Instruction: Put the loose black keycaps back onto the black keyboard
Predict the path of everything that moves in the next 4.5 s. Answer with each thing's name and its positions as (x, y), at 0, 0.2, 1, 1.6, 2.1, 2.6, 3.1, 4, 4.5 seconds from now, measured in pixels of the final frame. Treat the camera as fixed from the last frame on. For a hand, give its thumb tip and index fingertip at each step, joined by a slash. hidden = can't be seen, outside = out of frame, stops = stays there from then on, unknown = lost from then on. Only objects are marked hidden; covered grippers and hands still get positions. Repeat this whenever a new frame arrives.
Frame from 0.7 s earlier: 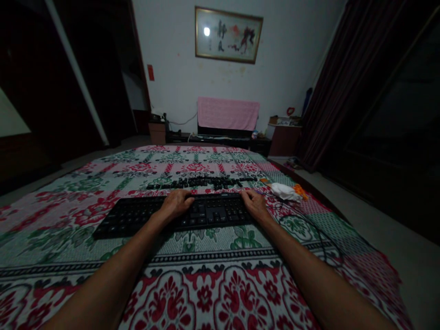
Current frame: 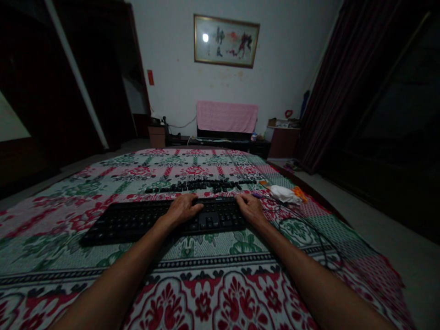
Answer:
black keycap: hidden hidden (214, 190) (215, 190) (218, 191) (221, 208) stops
right hand: (238, 197)/(235, 200) (231, 192)/(229, 192) (218, 192)/(214, 190) (218, 192)/(216, 191) (223, 193)/(219, 190) (227, 210)/(223, 213) (223, 209)/(226, 214) stops

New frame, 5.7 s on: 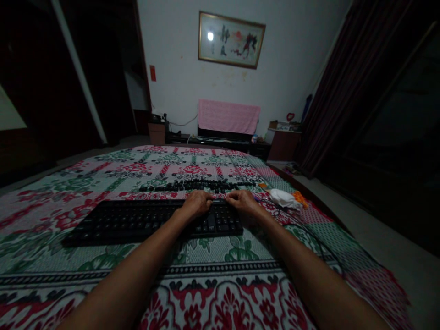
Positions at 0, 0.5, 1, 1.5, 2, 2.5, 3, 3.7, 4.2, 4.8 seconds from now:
black keycap: hidden hidden (217, 191) (229, 185) (226, 210) (224, 214) stops
left hand: (211, 202)/(212, 205) (210, 201)/(215, 199) (210, 200)/(215, 198) (210, 201)/(215, 199) (210, 201)/(215, 201) (210, 201)/(214, 203) (220, 208)/(216, 203) (224, 212)/(217, 198) stops
right hand: (228, 199)/(226, 203) (221, 192)/(219, 190) (219, 193)/(217, 191) (230, 187)/(230, 187) (231, 213)/(228, 213) (228, 217)/(225, 216) stops

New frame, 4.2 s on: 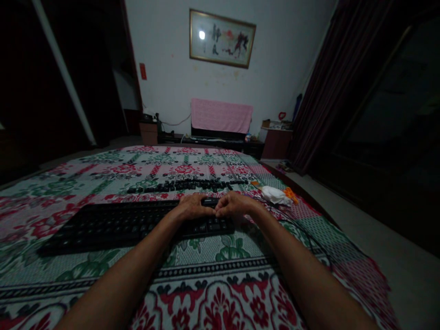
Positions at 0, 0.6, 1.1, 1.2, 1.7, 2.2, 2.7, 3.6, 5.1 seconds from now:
right hand: (219, 216)/(217, 215) (219, 216)/(216, 215) (219, 216)/(215, 216) (220, 215)/(216, 215) (220, 215)/(216, 216) (222, 215)/(219, 217) (220, 215)/(216, 218) (219, 212)/(216, 213) (219, 191)/(218, 190)

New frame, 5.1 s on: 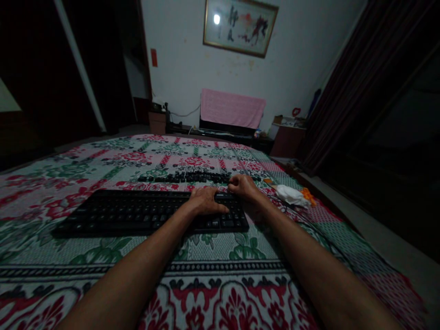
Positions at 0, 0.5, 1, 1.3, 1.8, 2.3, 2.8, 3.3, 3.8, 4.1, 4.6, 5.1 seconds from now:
black keycap: (230, 185) (235, 205) (234, 206) stops
right hand: (232, 186)/(230, 186) (240, 208)/(237, 210) (239, 210)/(234, 210) (236, 206)/(235, 211) (234, 209)/(235, 214) (233, 206)/(235, 212) (234, 208)/(236, 213) (234, 208)/(236, 213) (235, 209)/(236, 212) (234, 208)/(235, 212) stops

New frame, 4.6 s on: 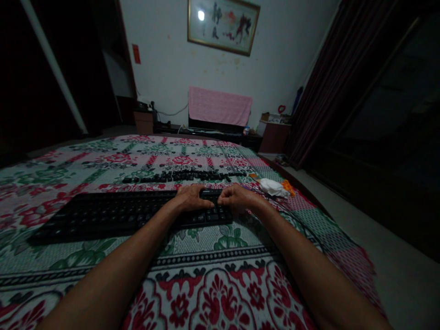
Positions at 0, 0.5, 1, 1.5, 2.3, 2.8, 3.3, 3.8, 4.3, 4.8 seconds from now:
left hand: (213, 204)/(206, 187) (213, 204)/(206, 188) (213, 204)/(207, 187) (212, 204)/(203, 190) (212, 203)/(199, 190) (213, 205)/(196, 190) (211, 204)/(198, 190) (212, 204)/(198, 190) (207, 198)/(193, 192) (202, 194)/(194, 193)
right hand: (220, 203)/(221, 205) (220, 204)/(220, 204) (220, 200)/(220, 202) (225, 198)/(220, 197) (229, 203)/(224, 196) (231, 203)/(226, 196) (230, 202)/(225, 195) (230, 202)/(224, 195) (225, 204)/(219, 198) (224, 202)/(219, 197)

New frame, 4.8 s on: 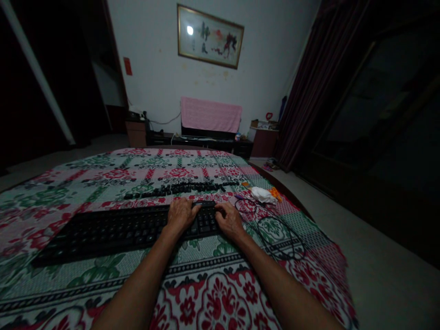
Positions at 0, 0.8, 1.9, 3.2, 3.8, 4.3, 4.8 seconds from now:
black keycap: hidden (224, 187) (221, 200) (222, 200) (223, 201) (220, 204) (217, 211)
right hand: (220, 212)/(215, 208) (224, 189)/(226, 189) (225, 202)/(225, 205) (227, 205)/(220, 195) (226, 205)/(220, 198) (223, 210)/(218, 204) (221, 219)/(216, 213)

